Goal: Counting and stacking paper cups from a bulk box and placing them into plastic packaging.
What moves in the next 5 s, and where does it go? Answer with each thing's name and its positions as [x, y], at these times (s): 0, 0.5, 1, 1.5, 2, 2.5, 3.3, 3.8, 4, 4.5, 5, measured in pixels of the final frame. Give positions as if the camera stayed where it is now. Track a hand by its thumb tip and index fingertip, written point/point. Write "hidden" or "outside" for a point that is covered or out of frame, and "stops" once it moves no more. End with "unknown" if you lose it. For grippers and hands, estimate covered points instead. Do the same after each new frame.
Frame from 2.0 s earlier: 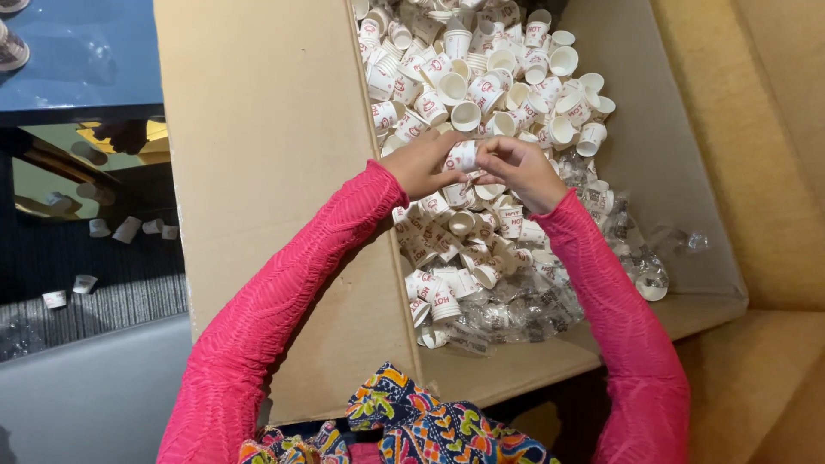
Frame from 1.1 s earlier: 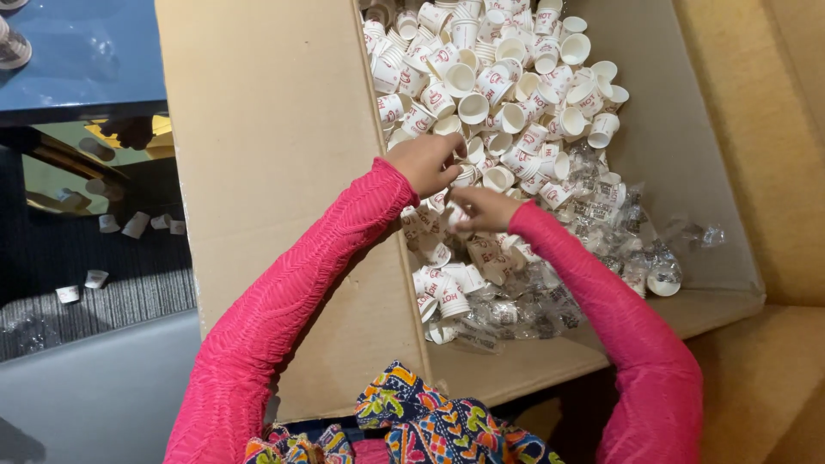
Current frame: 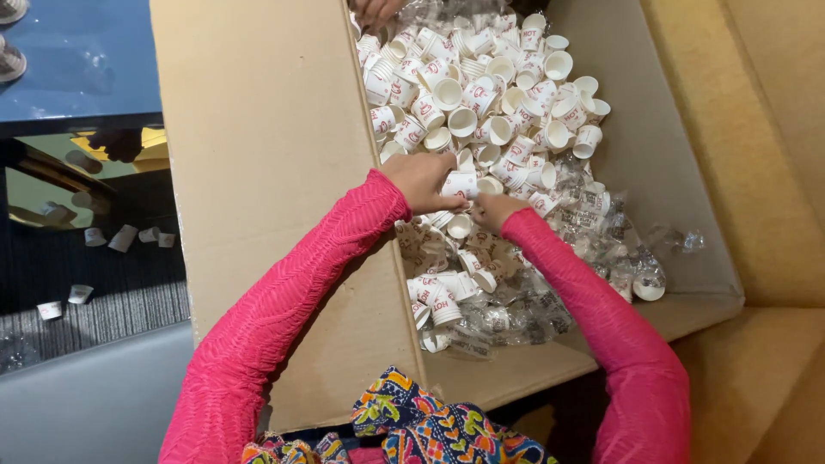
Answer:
stack of white paper cups: [458, 187] [460, 184] [460, 170] [463, 170] [464, 165] [468, 169] [464, 154] [461, 164] [462, 161] [460, 160] [461, 170]
left hand: [464, 205]/[443, 174] [465, 204]/[439, 177] [473, 191]/[446, 162] [477, 185]/[450, 163] [477, 181]/[446, 161] [471, 192]/[447, 164] [462, 178]/[459, 141] [451, 185]/[453, 143] [466, 187]/[448, 140] [464, 183]/[446, 155] [463, 191]/[441, 161]
right hand: [474, 213]/[482, 208] [472, 223]/[474, 206] [475, 177]/[464, 155] [482, 158]/[465, 160] [416, 279]/[408, 260] [494, 140]/[479, 156] [491, 143]/[477, 148] [452, 215]/[445, 203] [515, 133]/[510, 124] [490, 151]/[477, 146] [470, 212]/[467, 201]

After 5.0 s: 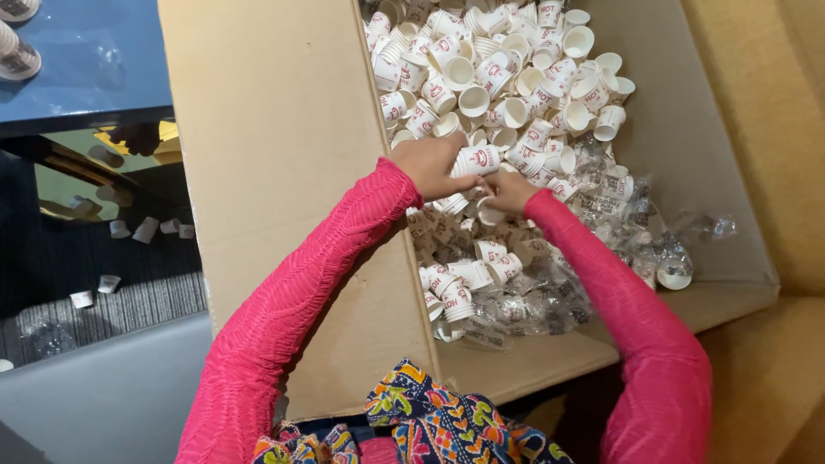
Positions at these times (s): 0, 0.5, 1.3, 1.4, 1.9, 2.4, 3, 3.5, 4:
stack of white paper cups: [474, 161] [467, 149] [466, 143] [469, 149] [468, 155] [472, 159] [474, 160] [467, 153] [474, 158]
left hand: [477, 182]/[455, 153] [474, 171]/[457, 142] [474, 163]/[452, 139] [474, 165]/[446, 144] [472, 175]/[447, 146] [468, 181]/[451, 148] [468, 184]/[448, 154] [481, 178]/[458, 142] [475, 184]/[459, 148]
right hand: [485, 203]/[481, 192] [504, 147]/[499, 113] [502, 125]/[486, 120] [492, 203]/[481, 192] [506, 162]/[494, 117] [496, 178]/[480, 151] [507, 175]/[493, 145] [494, 166]/[483, 127] [515, 263]/[511, 258]

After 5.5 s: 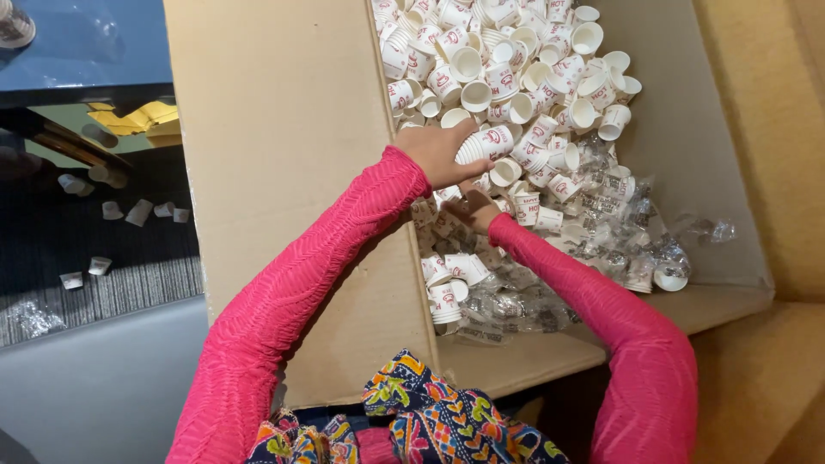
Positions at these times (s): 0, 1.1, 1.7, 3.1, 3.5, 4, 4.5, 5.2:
stack of white paper cups: [485, 144] [491, 138] [487, 137] [491, 132] [492, 136] [491, 135] [500, 125] [498, 124]
right hand: [435, 199]/[456, 184] [512, 124]/[513, 123] [452, 198]/[451, 184] [515, 181]/[501, 159] [511, 166]/[531, 147] [581, 85]/[596, 69] [549, 97]/[525, 91] [466, 210]/[468, 202]

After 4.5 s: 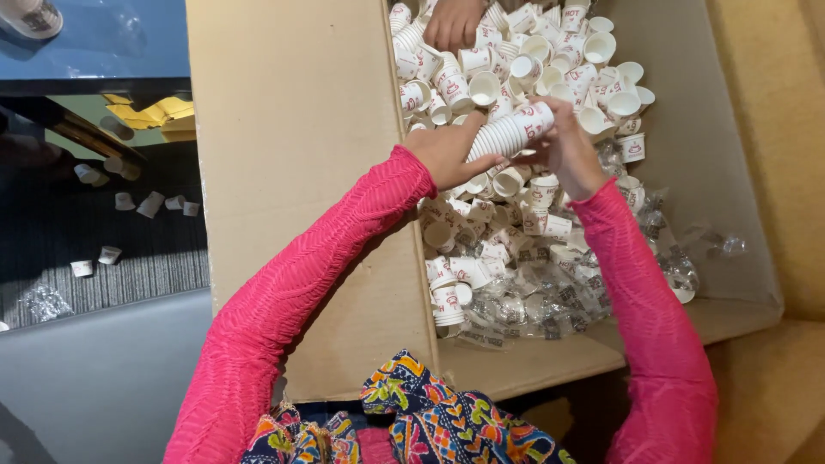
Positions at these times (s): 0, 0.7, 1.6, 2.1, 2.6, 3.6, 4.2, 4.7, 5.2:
stack of white paper cups: [509, 134] [508, 133] [509, 141] [513, 144] outside [105, 10] [133, 7] stops
clear printed plastic sleeve: hidden hidden hidden hidden hidden hidden [529, 268] [538, 202] [526, 202]
left hand: [499, 162]/[477, 127] [498, 162]/[477, 128] [498, 167]/[481, 135] [502, 172]/[488, 131] [406, 57]/[399, 8] [144, 60]/[72, 23] [173, 191]/[124, 152] [223, 173]/[190, 127] [490, 192]/[489, 177]
right hand: [558, 107]/[534, 101] [472, 217]/[474, 210] [580, 131]/[579, 114] [567, 122]/[555, 104] [526, 131]/[516, 98] [538, 223]/[536, 211] [539, 268]/[539, 267] [578, 201]/[571, 188] [562, 223]/[562, 209]

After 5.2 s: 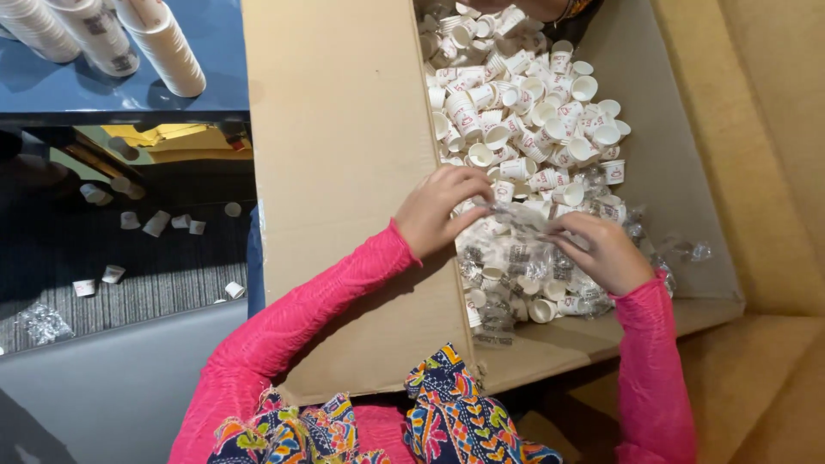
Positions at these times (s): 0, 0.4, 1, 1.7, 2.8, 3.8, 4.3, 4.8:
stack of white paper cups: [165, 46] [165, 46] [165, 46] [165, 46] [182, 145] [170, 107] [169, 54] [173, 44]
clear printed plastic sleeve: [518, 222] [434, 147] [332, 86] [148, 10] [175, 140] [164, 97] [160, 44] [168, 39]
left hand: [486, 213]/[485, 199] [379, 146]/[373, 142] [241, 132]/[254, 122] [149, 84]/[138, 84] [120, 52]/[123, 48] [157, 58]/[145, 27] [131, 9]/outside [162, 46]/[145, 8]
right hand: [552, 242]/[551, 229] [540, 196]/[547, 166] [267, 120]/[253, 126] [196, 56]/[198, 62] [168, 72]/[163, 64] [146, 59]/[142, 49] [173, 76]/[137, 20] [186, 54]/[160, 14]

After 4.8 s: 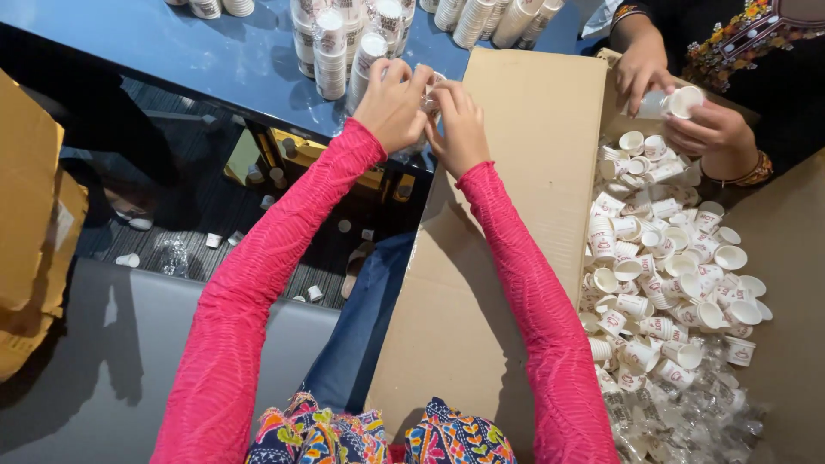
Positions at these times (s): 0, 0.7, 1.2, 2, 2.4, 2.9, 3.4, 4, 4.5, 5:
stack of white paper cups: [425, 110] [419, 119] [332, 138] [299, 67] [291, 65] [284, 47] [273, 32] [294, 25] [299, 25] [296, 19]
clear printed plastic sleeve: [425, 106] [419, 119] [329, 136] [299, 64] [291, 62] [284, 44] [272, 29] [292, 21] [299, 22] [294, 15]
cluster of wrapped cup stacks: [351, 41] [351, 41] [351, 41] [360, 17] [346, 19] [345, 10] outside outside stops
left hand: [417, 109]/[425, 83] [396, 125]/[418, 96] [376, 158]/[361, 133] [353, 129]/[256, 71] [353, 125]/[254, 74] [339, 99]/[242, 61] [327, 92]/[244, 46] [322, 89]/[267, 51] [315, 90]/[277, 52] [316, 79]/[267, 36]
right hand: [429, 119]/[432, 90] [426, 123]/[426, 105] [386, 141]/[372, 155] [406, 80]/[425, 63] [398, 66]/[417, 50] [378, 73]/[404, 54] [344, 78]/[403, 51] [347, 78]/[402, 45] [349, 77]/[390, 40] [346, 81]/[393, 44]

